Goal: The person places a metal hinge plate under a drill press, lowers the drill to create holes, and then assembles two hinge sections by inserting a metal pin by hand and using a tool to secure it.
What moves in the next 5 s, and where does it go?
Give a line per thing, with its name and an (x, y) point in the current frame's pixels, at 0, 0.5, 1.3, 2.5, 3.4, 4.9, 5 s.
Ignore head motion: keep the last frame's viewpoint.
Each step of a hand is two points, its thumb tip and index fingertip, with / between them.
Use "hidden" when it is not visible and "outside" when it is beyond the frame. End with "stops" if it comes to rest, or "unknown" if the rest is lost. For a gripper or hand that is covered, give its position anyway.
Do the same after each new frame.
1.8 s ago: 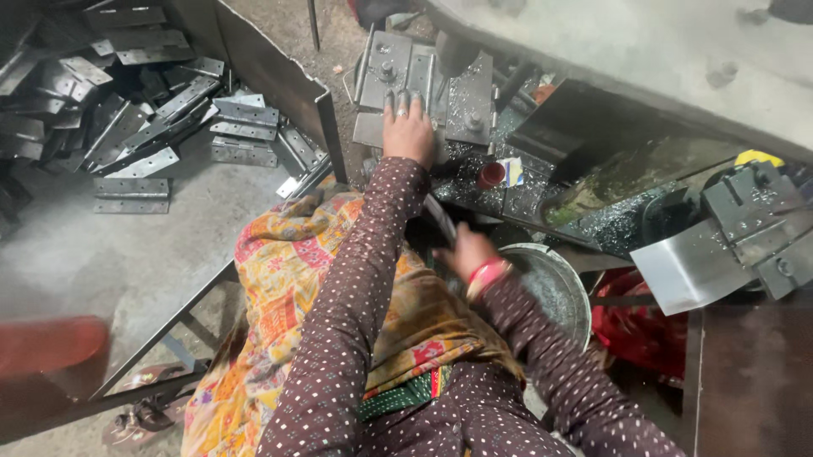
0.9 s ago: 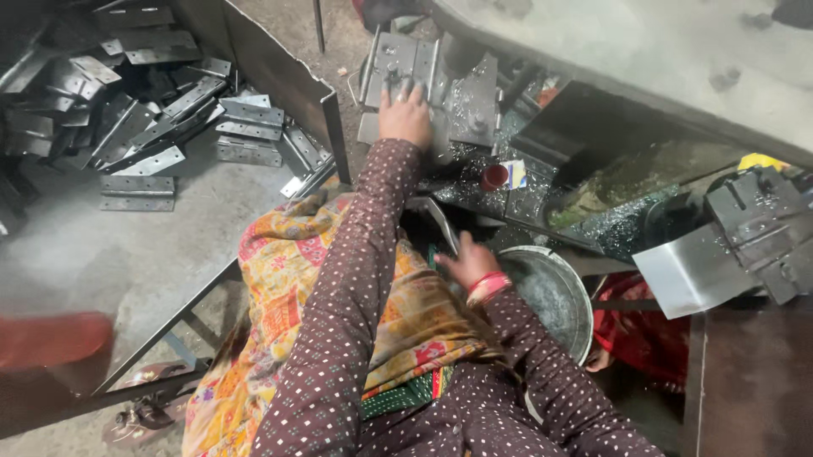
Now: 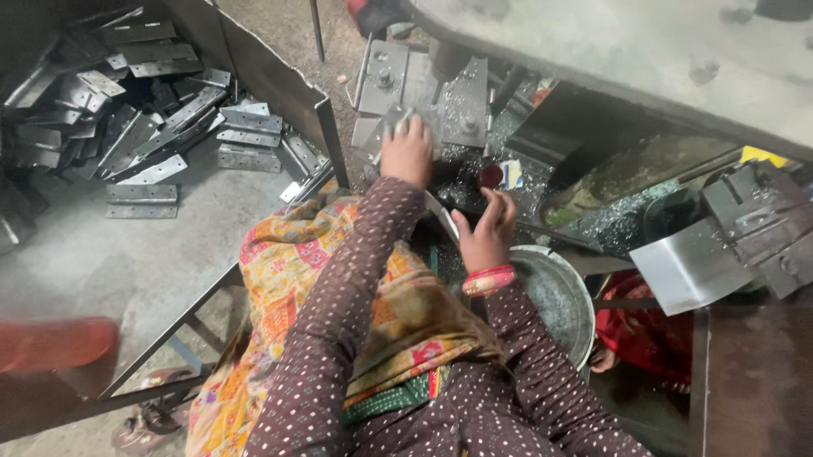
metal drill press lever: (443, 217) (438, 211) (437, 233) (444, 230) (428, 211) (434, 205) (431, 205)
steel hinge with holes: (400, 127) (424, 123) (422, 98) (430, 69) (419, 68) stops
steel hinge with holes: (250, 129) (250, 129) (250, 129) (250, 129) (255, 135) (413, 136) (414, 126)
left hand: (424, 146)/(423, 131) (416, 155)/(413, 137) (418, 135)/(411, 117) (423, 110)/(421, 99) (245, 153)/(247, 132) (419, 175)/(409, 161) (415, 157)/(407, 145)
right hand: (453, 214)/(486, 191) (449, 223)/(474, 202) (436, 265)/(455, 249) (442, 263)/(462, 251) (442, 216)/(459, 191) (439, 213)/(455, 196) (440, 217)/(455, 198)

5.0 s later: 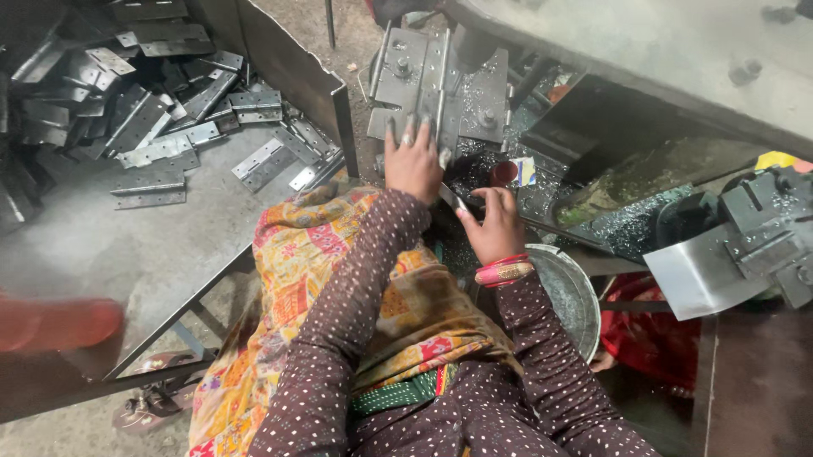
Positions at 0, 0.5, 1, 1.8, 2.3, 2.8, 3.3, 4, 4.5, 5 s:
metal drill press lever: (452, 201) (452, 226) (453, 230) (451, 206) (452, 213) (456, 214) (456, 212) (453, 215) (453, 223) (451, 223)
steel hinge with holes: (440, 119) (441, 112) (445, 98) (441, 69) (441, 82) (436, 151) (423, 117) (437, 92) (436, 89) (436, 84)
left hand: (437, 151)/(430, 139) (431, 148)/(428, 128) (433, 135)/(428, 119) (437, 105)/(432, 97) (434, 121)/(432, 111) (441, 162)/(443, 155) (433, 145)/(409, 122) (433, 138)/(429, 119) (434, 129)/(429, 111) (444, 129)/(433, 103)
right hand: (461, 213)/(477, 194) (448, 263)/(472, 236) (447, 260)/(468, 242) (450, 245)/(477, 228) (454, 230)/(480, 215) (471, 206)/(511, 184) (468, 211)/(504, 191) (445, 254)/(469, 224) (445, 255)/(468, 240) (440, 254)/(460, 228)

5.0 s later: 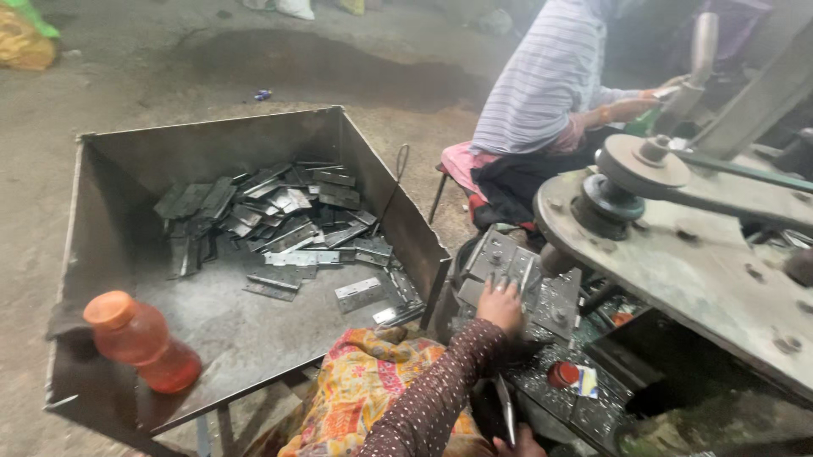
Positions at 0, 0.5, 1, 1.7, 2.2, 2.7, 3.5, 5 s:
metal drill press lever: (506, 404) (511, 406) (508, 402) (503, 409) (507, 384) (505, 382) (508, 387) (515, 396)
steel hinge with holes: (360, 294) (360, 294) (360, 294) (360, 294) (360, 294) (332, 309) (324, 319) (511, 317)
left hand: (523, 314)/(518, 292) (522, 300)/(521, 294) (518, 305)/(519, 292) (511, 296)/(511, 294) (373, 298)/(367, 287) (324, 330)/(323, 331) (322, 313)/(322, 293) (505, 351)/(507, 329)
right hand: (488, 432)/(514, 412) (497, 427)/(526, 428) (495, 437)/(524, 431) (495, 434)/(516, 434) (515, 401)/(537, 384) (513, 400)/(535, 384) (512, 406)/(534, 392) (512, 412)/(533, 401)

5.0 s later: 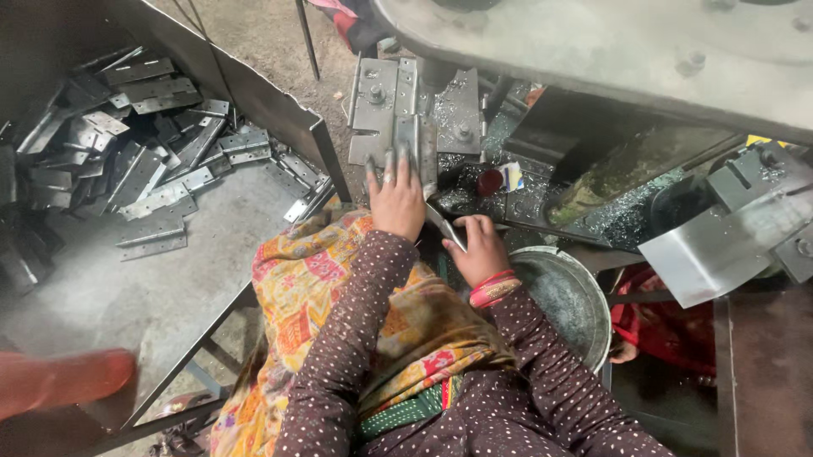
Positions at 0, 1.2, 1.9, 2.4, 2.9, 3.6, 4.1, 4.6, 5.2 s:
steel hinge with holes: (415, 149) (416, 116) (413, 96) (416, 81) (418, 142) (385, 135) (416, 135) (416, 130) (415, 114)
left hand: (417, 189)/(412, 165) (418, 148)/(407, 132) (414, 139)/(411, 126) (412, 119)/(410, 111) (417, 184)/(413, 169) (408, 152)/(408, 133) (413, 168)/(408, 140) (412, 164)/(408, 151) (414, 154)/(409, 138)
right hand: (444, 242)/(461, 222) (449, 255)/(469, 238) (440, 271)/(461, 256) (440, 264)/(460, 253) (451, 217)/(475, 194) (456, 216)/(483, 196) (449, 222)/(475, 201) (445, 266)/(465, 240) (446, 259)/(467, 240)

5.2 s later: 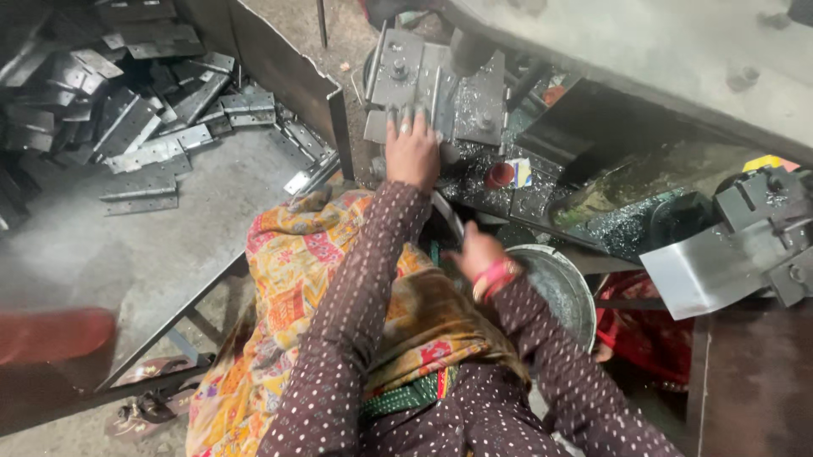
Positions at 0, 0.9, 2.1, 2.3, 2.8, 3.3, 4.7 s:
metal drill press lever: (448, 217) (447, 229) (433, 210) (436, 213) (431, 211) (440, 216) (444, 216)
steel hinge with holes: (436, 98) (437, 65) stops
steel hinge with holes: (140, 193) (140, 193) (175, 246) (171, 248) (167, 261) (235, 178) (421, 119)
left hand: (429, 140)/(424, 122) (434, 110)/(432, 102) (180, 244)/(170, 244) (173, 239)/(160, 230) (170, 239)/(156, 226) (220, 162)/(203, 142) (421, 148)/(415, 133)
right hand: (447, 252)/(471, 234) (445, 255)/(464, 246) (453, 226)/(470, 205) (453, 228)/(468, 206) (449, 228)/(463, 206) (452, 232)/(467, 211) (439, 251)/(467, 230)

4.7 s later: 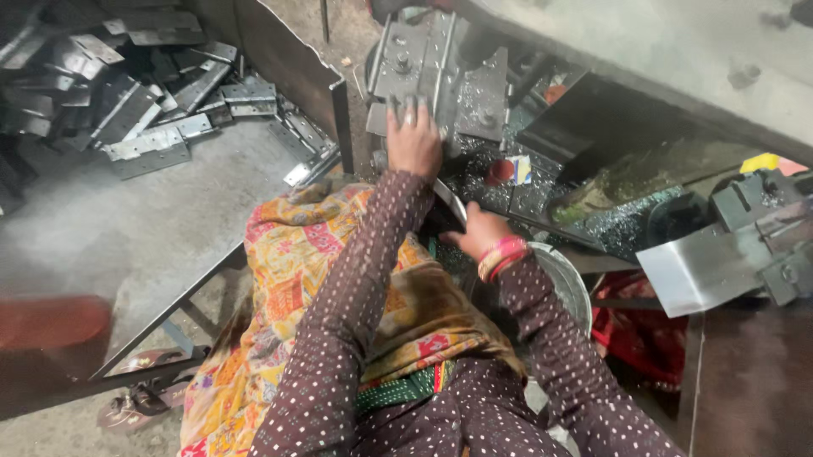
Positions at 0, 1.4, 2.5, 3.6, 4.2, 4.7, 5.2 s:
metal drill press lever: (451, 203) (444, 219) (453, 209) (447, 200) (447, 201) (444, 203) (452, 216)
steel hinge with holes: (437, 99) (441, 53) (404, 110) (434, 94) (437, 76) (437, 66) (414, 67)
left hand: (431, 133)/(426, 119) (433, 94)/(431, 86) (443, 141)/(433, 110) (429, 126)/(422, 109) (432, 118)/(428, 111) (430, 109)/(427, 99) (382, 130)/(380, 107)
right hand: (446, 238)/(473, 218) (441, 247)/(461, 236) (470, 201)/(502, 178) (445, 241)/(470, 222) (443, 236)/(468, 219) (441, 238)/(468, 222) (445, 241)/(472, 232)

